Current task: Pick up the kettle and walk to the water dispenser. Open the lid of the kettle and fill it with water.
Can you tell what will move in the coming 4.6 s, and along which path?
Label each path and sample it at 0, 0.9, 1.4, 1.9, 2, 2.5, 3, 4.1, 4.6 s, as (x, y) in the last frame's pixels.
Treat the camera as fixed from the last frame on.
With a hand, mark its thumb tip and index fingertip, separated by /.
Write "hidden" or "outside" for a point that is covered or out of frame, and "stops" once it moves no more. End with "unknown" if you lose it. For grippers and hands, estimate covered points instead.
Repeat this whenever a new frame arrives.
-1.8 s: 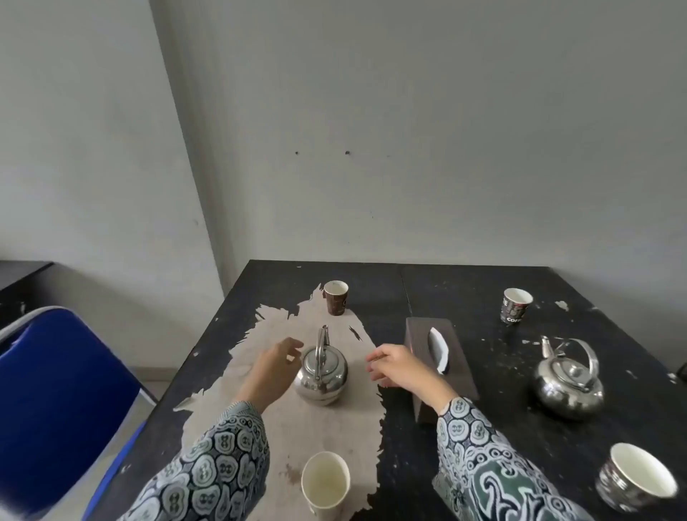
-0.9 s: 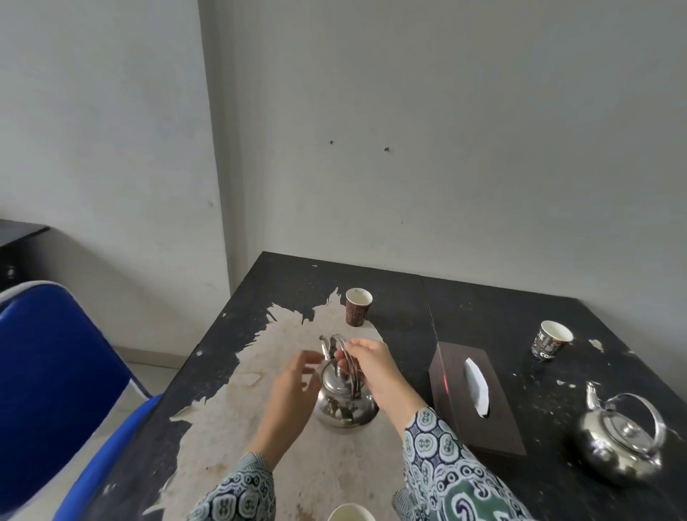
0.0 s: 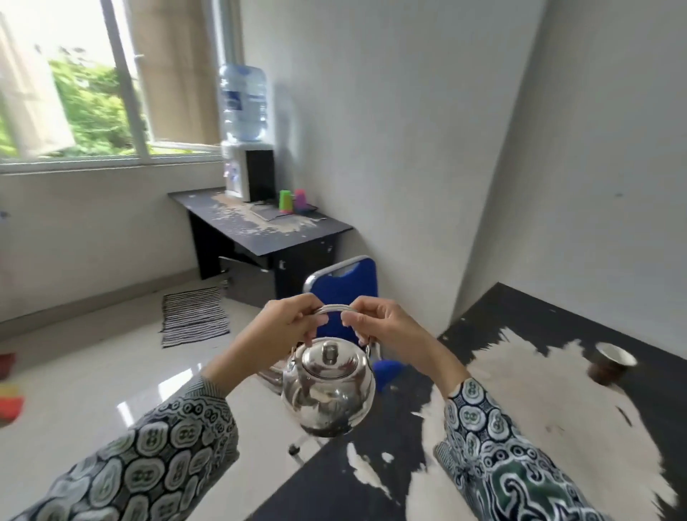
steel kettle: (328, 389) (138, 255) (156, 201) (178, 186) (184, 181) (205, 183) (213, 183) stops
round steel kettle lid: (330, 357) (136, 239) (154, 190) (178, 179) (184, 175) (206, 178) (215, 180) (219, 187) (220, 187)
left hand: (325, 320)/(327, 326) (131, 210)/(121, 221) (150, 173)/(144, 182) (179, 166)/(175, 172) (185, 167)/(182, 172) (207, 172)/(207, 176) (219, 177)/(219, 181) (216, 189)/(224, 185) (216, 189)/(226, 187)
right hand: (341, 316)/(343, 329) (141, 218)/(146, 226) (157, 178)/(162, 183) (185, 171)/(185, 174) (190, 171)/(190, 173) (210, 176)/(208, 175) (219, 180)/(217, 178) (218, 187)/(225, 190) (221, 188)/(222, 191)

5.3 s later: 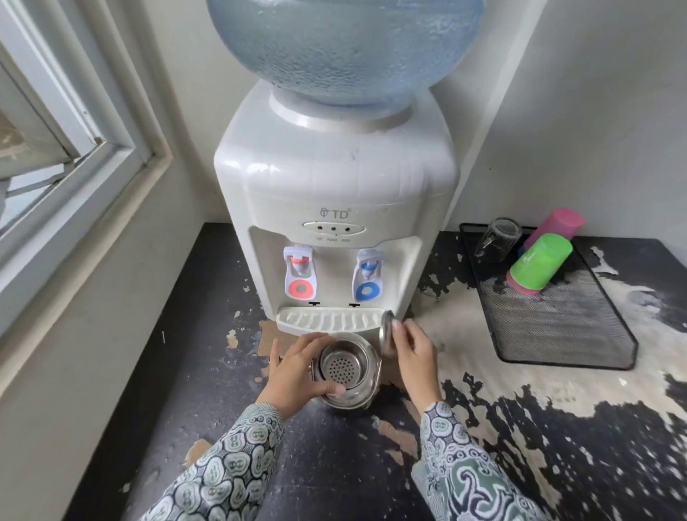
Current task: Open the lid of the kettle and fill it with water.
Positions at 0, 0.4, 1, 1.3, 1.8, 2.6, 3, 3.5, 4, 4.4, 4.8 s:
steel kettle: (343, 375) (345, 373) (320, 361) (298, 334) (294, 325) stops
round steel kettle lid: (388, 334) (406, 372) stops
left hand: (348, 386)/(335, 333) (349, 385)/(336, 333) (325, 405)/(291, 325) (300, 366)/(277, 296) (302, 340)/(277, 289) stops
right hand: (392, 329)/(392, 344) (400, 368)/(408, 359) (345, 335)/(344, 319) (325, 305)/(326, 296) (303, 301)/(308, 304) (306, 322)/(309, 296) (310, 327)/(312, 293) (308, 330)/(316, 286) stops

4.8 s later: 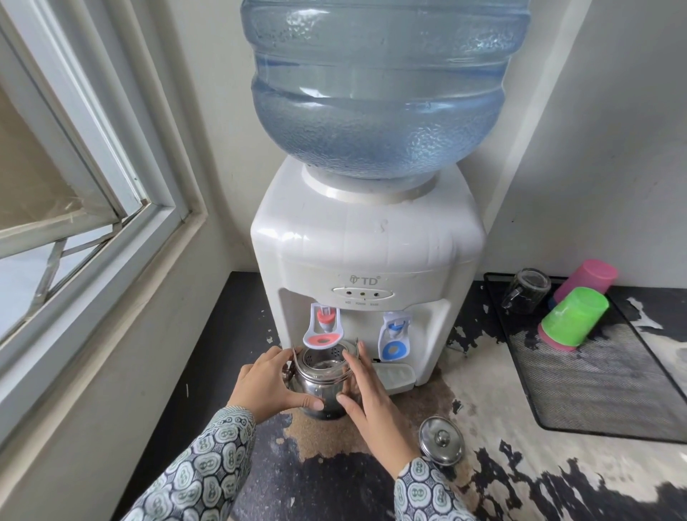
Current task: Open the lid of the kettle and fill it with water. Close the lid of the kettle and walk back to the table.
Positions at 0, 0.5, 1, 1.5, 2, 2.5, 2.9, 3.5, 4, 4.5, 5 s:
steel kettle: (321, 381) (321, 381) (321, 381) (326, 383) (326, 385) (322, 384) (325, 387) (353, 453) (358, 462) (356, 462) (349, 464)
round steel kettle lid: (440, 440) (440, 440) (440, 440) (440, 440) (440, 440) (440, 440) (440, 440) (440, 440) (435, 442) (398, 406) (354, 448)
left hand: (327, 407)/(302, 349) (327, 405)/(302, 349) (326, 407)/(302, 349) (327, 406)/(302, 348) (327, 406)/(303, 350) (326, 405)/(303, 349) (329, 424)/(306, 349) (356, 516)/(327, 419) (357, 516)/(332, 421) (355, 507)/(331, 417) (358, 505)/(333, 417)
right hand: (334, 395)/(343, 349) (334, 395)/(344, 349) (334, 396)/(342, 347) (333, 323)/(343, 352) (330, 343)/(335, 352) (338, 344)/(344, 343) (334, 379)/(363, 343) (376, 473)/(387, 421) (431, 437)/(436, 423) (398, 417)/(397, 402) (360, 450)/(351, 430)

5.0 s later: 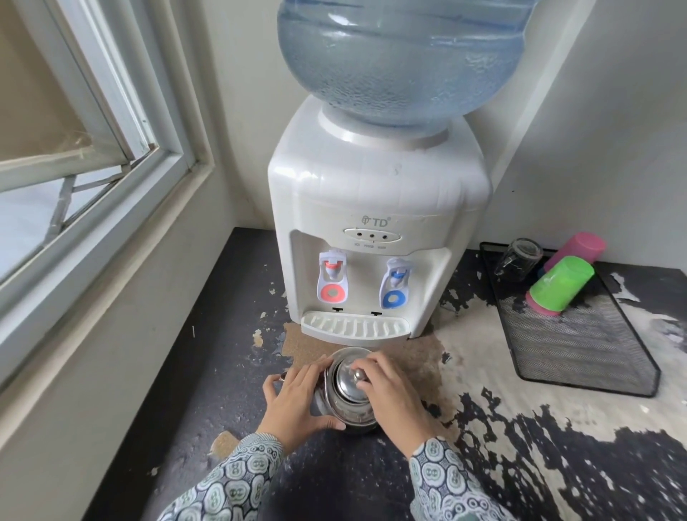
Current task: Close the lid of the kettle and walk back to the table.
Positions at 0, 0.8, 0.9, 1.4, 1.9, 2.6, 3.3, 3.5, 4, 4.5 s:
steel kettle: (348, 394) (351, 392) (352, 390) (353, 391) (427, 418) outside hidden hidden hidden hidden
round steel kettle lid: (354, 378) (353, 378) (355, 377) (356, 380) (436, 404) outside hidden hidden hidden hidden
left hand: (354, 426)/(334, 355) (349, 421)/(331, 355) (345, 413)/(329, 355) (343, 356)/(341, 357) (411, 350)/(401, 394) outside unknown
right hand: (358, 383)/(351, 366) (354, 386)/(349, 371) (364, 378)/(357, 371) (367, 374)/(366, 371) (446, 371)/(438, 397) outside unknown

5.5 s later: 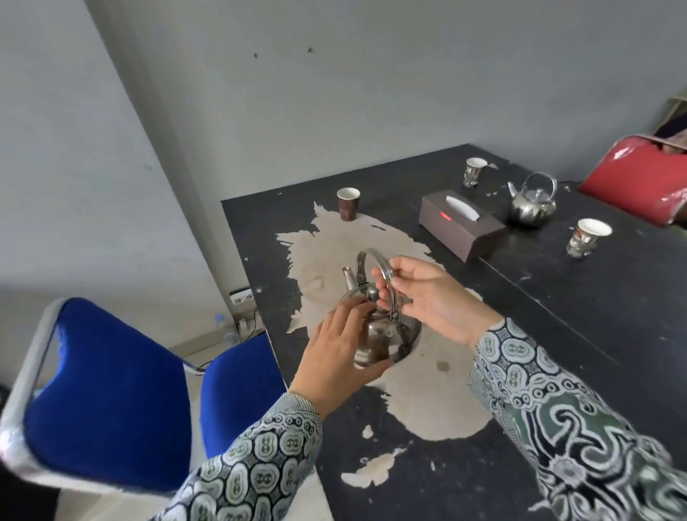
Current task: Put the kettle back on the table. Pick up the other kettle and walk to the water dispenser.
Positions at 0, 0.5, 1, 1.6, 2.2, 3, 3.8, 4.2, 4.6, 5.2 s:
steel kettle: (378, 324) (393, 296) (402, 270) (399, 254) stops
round steel kettle lid: (367, 297) (389, 280) (400, 260) (400, 245) stops
steel kettle: (531, 206) (531, 206) (531, 206) (531, 206) (531, 206) (531, 206) (531, 206) (531, 206) (534, 209) (553, 169)
left hand: (393, 357)/(376, 303) (397, 320)/(391, 276) (411, 300)/(406, 264) (411, 298)/(406, 268) (407, 286)/(398, 256) (480, 217)/(488, 213) (569, 208)/(565, 204) (561, 193)/(550, 188) (541, 193)/(531, 188) (563, 167)/(548, 152)
right hand: (387, 284)/(371, 277) (409, 266)/(399, 260) (419, 254)/(415, 247) (402, 265)/(420, 262) (404, 254)/(408, 257) (556, 226)/(543, 217) (625, 193)/(616, 190) (587, 174)/(578, 180) (551, 186)/(545, 192) (579, 133)/(582, 130)

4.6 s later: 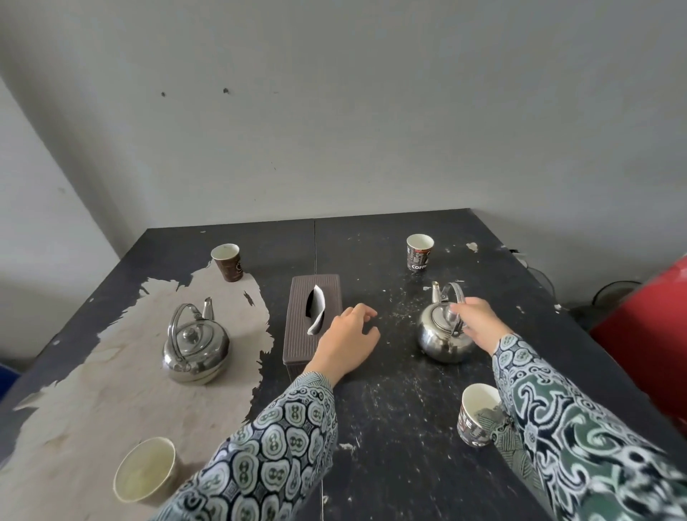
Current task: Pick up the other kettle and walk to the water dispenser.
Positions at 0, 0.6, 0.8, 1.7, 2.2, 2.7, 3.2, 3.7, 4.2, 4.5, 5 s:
steel kettle: (445, 332) (372, 299) (281, 338) outside hidden outside outside outside outside outside outside
left hand: (375, 326)/(375, 312) (334, 308)/(325, 274) (227, 320)/(196, 271) unknown
right hand: (454, 310)/(450, 314) (384, 254)/(372, 253) (283, 281)/(264, 287) unknown

